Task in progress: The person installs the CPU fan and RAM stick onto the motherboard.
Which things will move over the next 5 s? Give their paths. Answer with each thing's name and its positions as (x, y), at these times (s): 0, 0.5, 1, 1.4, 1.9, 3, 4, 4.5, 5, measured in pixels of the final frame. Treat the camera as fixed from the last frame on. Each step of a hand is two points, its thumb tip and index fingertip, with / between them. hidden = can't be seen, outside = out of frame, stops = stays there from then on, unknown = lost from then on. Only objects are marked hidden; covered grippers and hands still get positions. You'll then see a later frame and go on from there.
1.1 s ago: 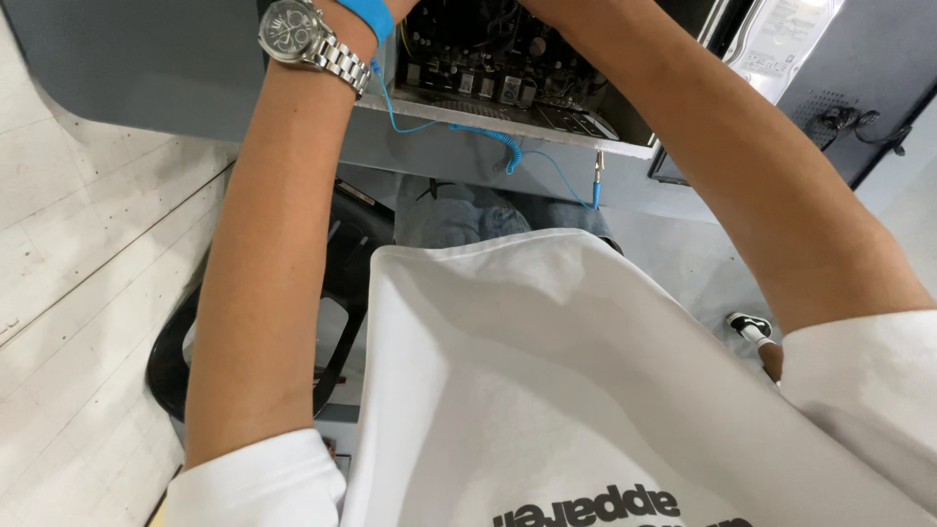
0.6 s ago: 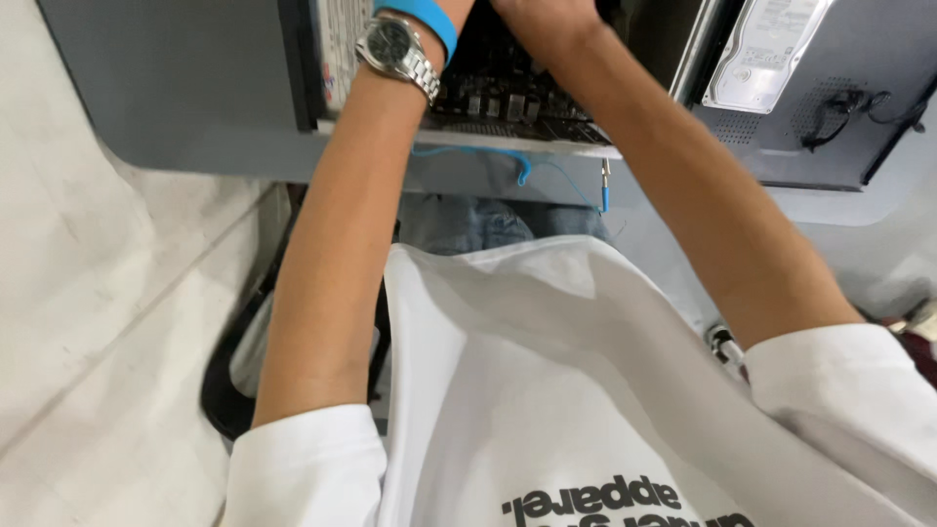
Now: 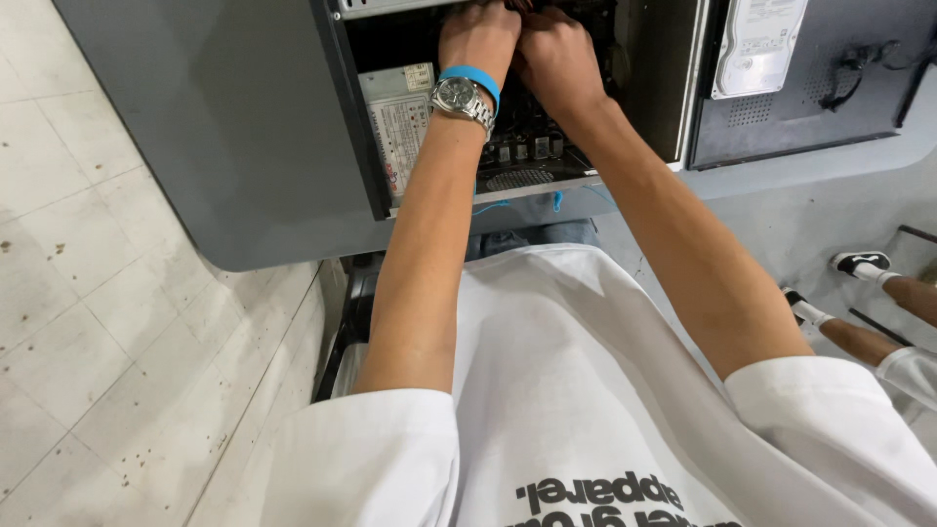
black RAM stick: hidden hidden (535, 45) (537, 43) (539, 46) (517, 40) (515, 42) (521, 39) (526, 40)
left hand: (498, 30)/(500, 45) (491, 19)/(504, 33) (475, 31)/(492, 42) (479, 36)/(492, 43) (483, 38)/(500, 32) outside outside unknown
right hand: (508, 53)/(510, 45) (568, 48)/(564, 46) (556, 34)/(557, 55) (560, 35)/(561, 51) (557, 30)/(562, 40) (547, 36)/(567, 43) (550, 35)/(567, 42) (550, 26)/(572, 30) (567, 41)/(564, 41)

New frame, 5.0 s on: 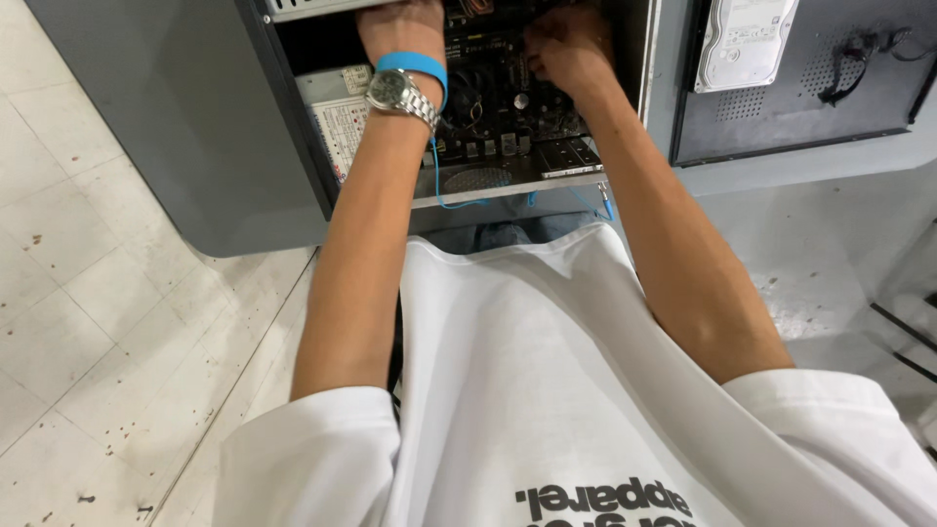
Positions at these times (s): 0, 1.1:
left hand: outside (472, 18)/(480, 34)
right hand: (522, 38)/(520, 38) (500, 32)/(514, 47)

